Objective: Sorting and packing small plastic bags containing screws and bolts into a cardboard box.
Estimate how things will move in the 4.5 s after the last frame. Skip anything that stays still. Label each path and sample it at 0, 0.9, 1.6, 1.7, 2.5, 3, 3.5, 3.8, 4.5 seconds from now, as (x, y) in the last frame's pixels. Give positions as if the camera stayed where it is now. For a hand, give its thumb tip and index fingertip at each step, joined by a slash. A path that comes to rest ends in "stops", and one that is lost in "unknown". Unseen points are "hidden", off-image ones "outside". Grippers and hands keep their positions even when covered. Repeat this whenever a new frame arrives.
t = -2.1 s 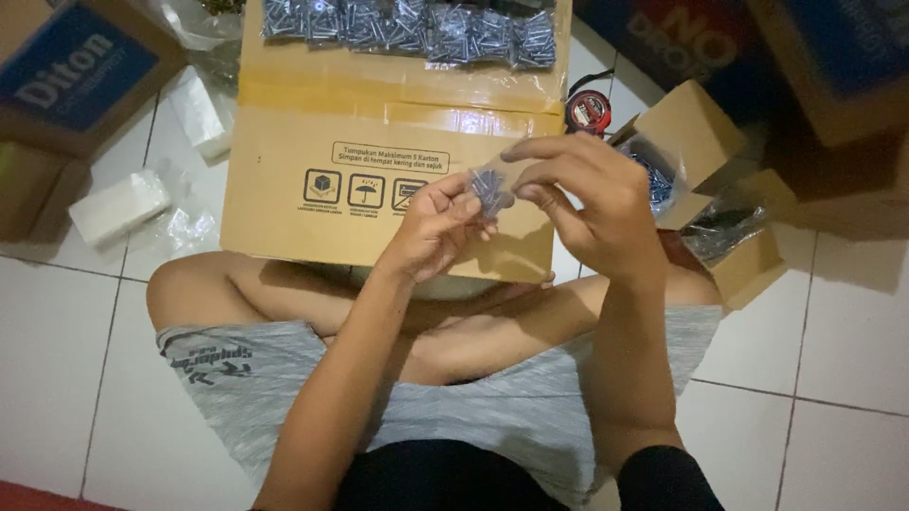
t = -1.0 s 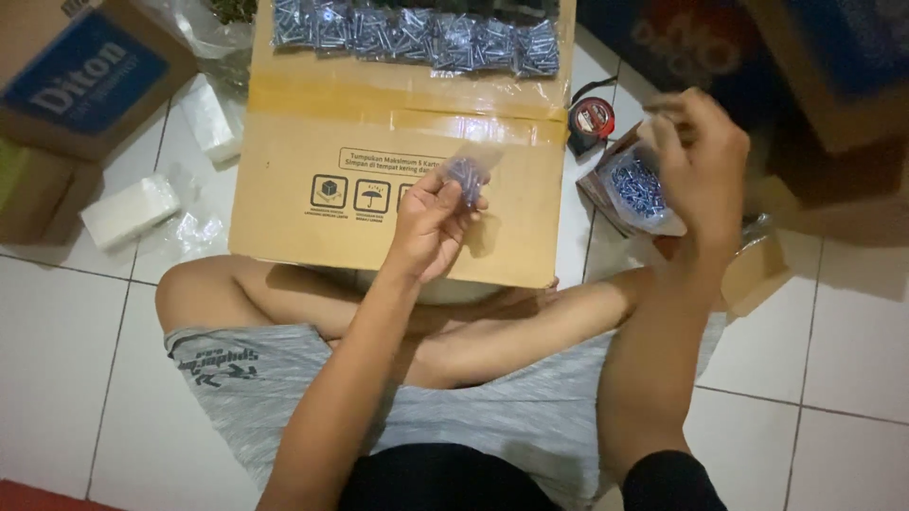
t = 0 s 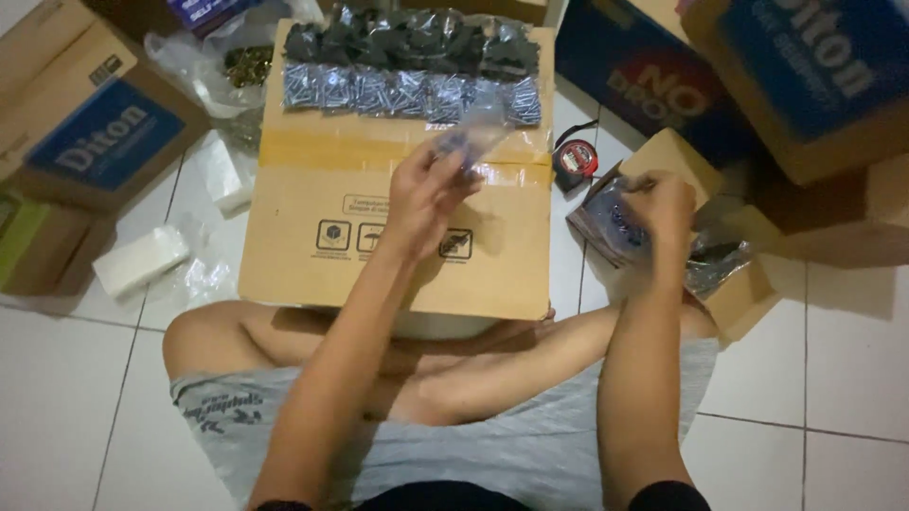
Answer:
small clear plastic bag of screws: (463, 142) (570, 135) (579, 153) (581, 152) (586, 162) (509, 98) (456, 61) (464, 62) (594, 159)
left hand: (456, 157)/(453, 141) (564, 149)/(571, 128) (573, 161)/(585, 139) (573, 160)/(586, 139) (569, 168)/(588, 162) (498, 96)/(511, 84) (445, 73)/(453, 53) (453, 73)/(460, 52) (583, 171)/(595, 154)
right hand: (629, 196)/(635, 191) (672, 128)/(685, 116) (668, 131)/(685, 120) (651, 140)/(664, 126) (609, 169)/(613, 162) (640, 206)/(640, 192) (630, 227)/(633, 222) (632, 222)/(636, 221) (663, 173)/(669, 153)

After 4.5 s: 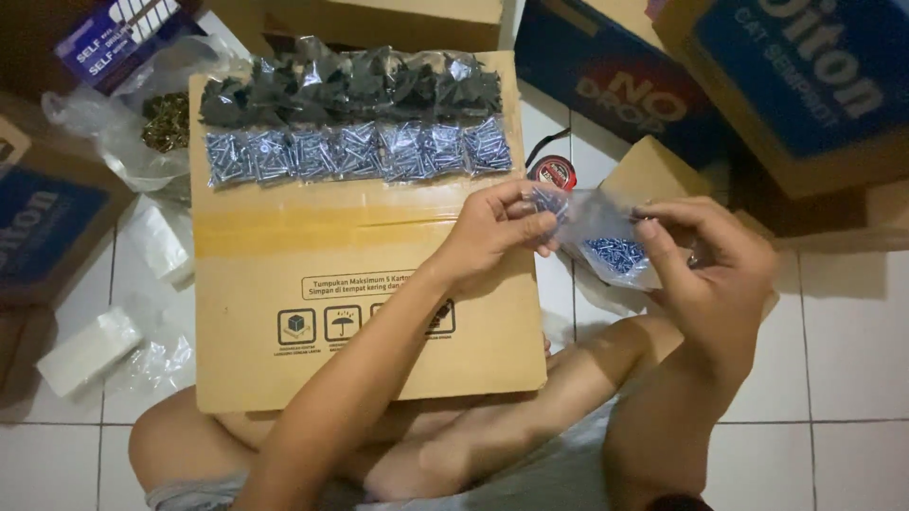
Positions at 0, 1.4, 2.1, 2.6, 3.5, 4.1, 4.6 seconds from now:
small clear plastic bag of screws: (562, 212) (490, 167) (410, 117) (406, 110) (563, 228) (573, 232) (565, 221)
left hand: (551, 224)/(564, 200) (480, 168)/(487, 144) (396, 134)/(405, 104) (392, 127)/(402, 101) (549, 235)/(559, 203) (550, 222)/(573, 207) (546, 228)/(556, 193)
right hand: (642, 228)/(648, 207) (624, 221)/(626, 212) (600, 230)/(600, 229) (612, 234)/(610, 228) (620, 237)/(602, 226) (594, 224)/(592, 234) (587, 244)/(592, 240)

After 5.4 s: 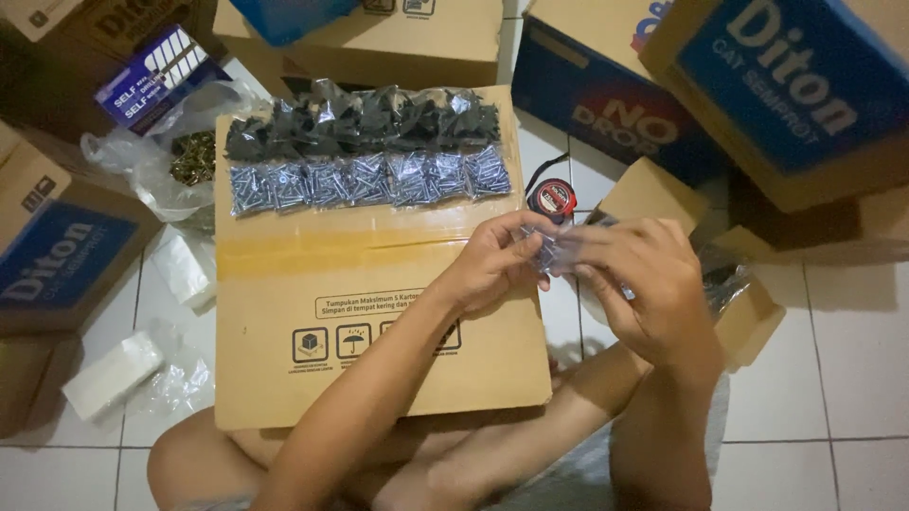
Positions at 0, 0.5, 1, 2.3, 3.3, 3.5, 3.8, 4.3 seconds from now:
small clear plastic bag of screws: (551, 251) (552, 252) (562, 254) (357, 133) (574, 251) (573, 261) stops
left hand: (540, 236)/(552, 223) (544, 228)/(566, 217) (544, 249)/(561, 238) (349, 144)/(348, 132) (552, 251)/(566, 227) (554, 251)/(570, 234) (559, 256)/(580, 235) (556, 259)/(572, 243)
right hand: (574, 260)/(570, 264) (569, 286)/(572, 280) (604, 291)/(588, 273) (604, 250)/(612, 245) (645, 263)/(638, 252) (624, 276)/(606, 261) (606, 260)/(602, 268) (594, 290)/(601, 280)

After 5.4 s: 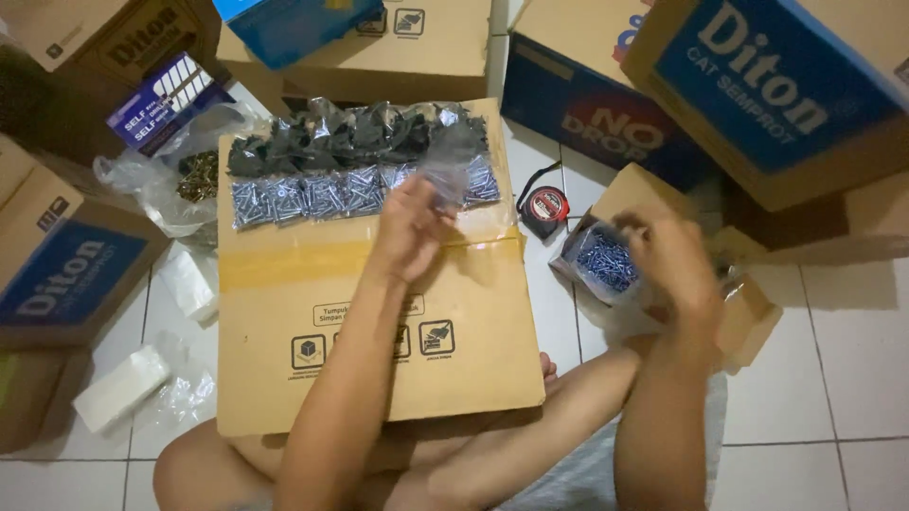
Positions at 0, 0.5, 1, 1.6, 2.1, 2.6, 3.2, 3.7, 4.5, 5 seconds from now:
small clear plastic bag of screws: (445, 182) (360, 149) (378, 152) (517, 214) (537, 240) (543, 245) (508, 214) (387, 151) (354, 150) (486, 206)
left hand: (434, 179)/(437, 171) (342, 159)/(352, 151) (369, 161)/(370, 159) (506, 230)/(509, 202) (530, 249)/(536, 216) (518, 225)/(532, 224) (492, 216)/(502, 197) (377, 163)/(379, 150) (345, 160)/(345, 154) (486, 214)/(478, 185)
right hand: (622, 234)/(626, 231) (589, 257)/(597, 248) (597, 251)/(604, 246) (626, 214)/(637, 198) (574, 269)/(565, 248) (559, 259)/(560, 267) (623, 215)/(608, 218) (588, 256)/(595, 251) (614, 246)/(611, 247) (616, 212)/(632, 203)

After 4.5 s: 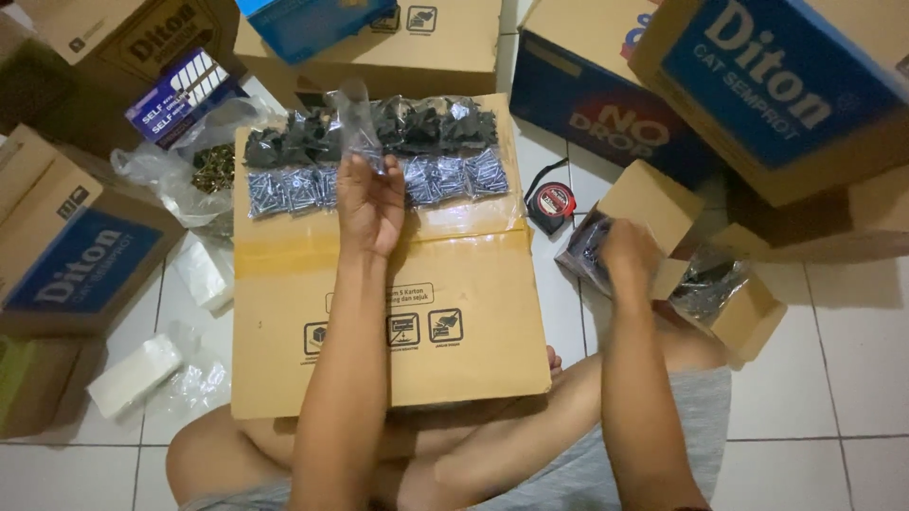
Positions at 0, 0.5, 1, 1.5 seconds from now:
small clear plastic bag of screws: (364, 145) (492, 201) (546, 235) (539, 243)
left hand: (355, 154)/(355, 149) (492, 209)/(485, 180) (534, 245)/(538, 214) (528, 243)/(539, 223)
right hand: (620, 245)/(617, 246) (621, 208)/(638, 199) (565, 263)/(567, 254) (565, 256)/(566, 265)

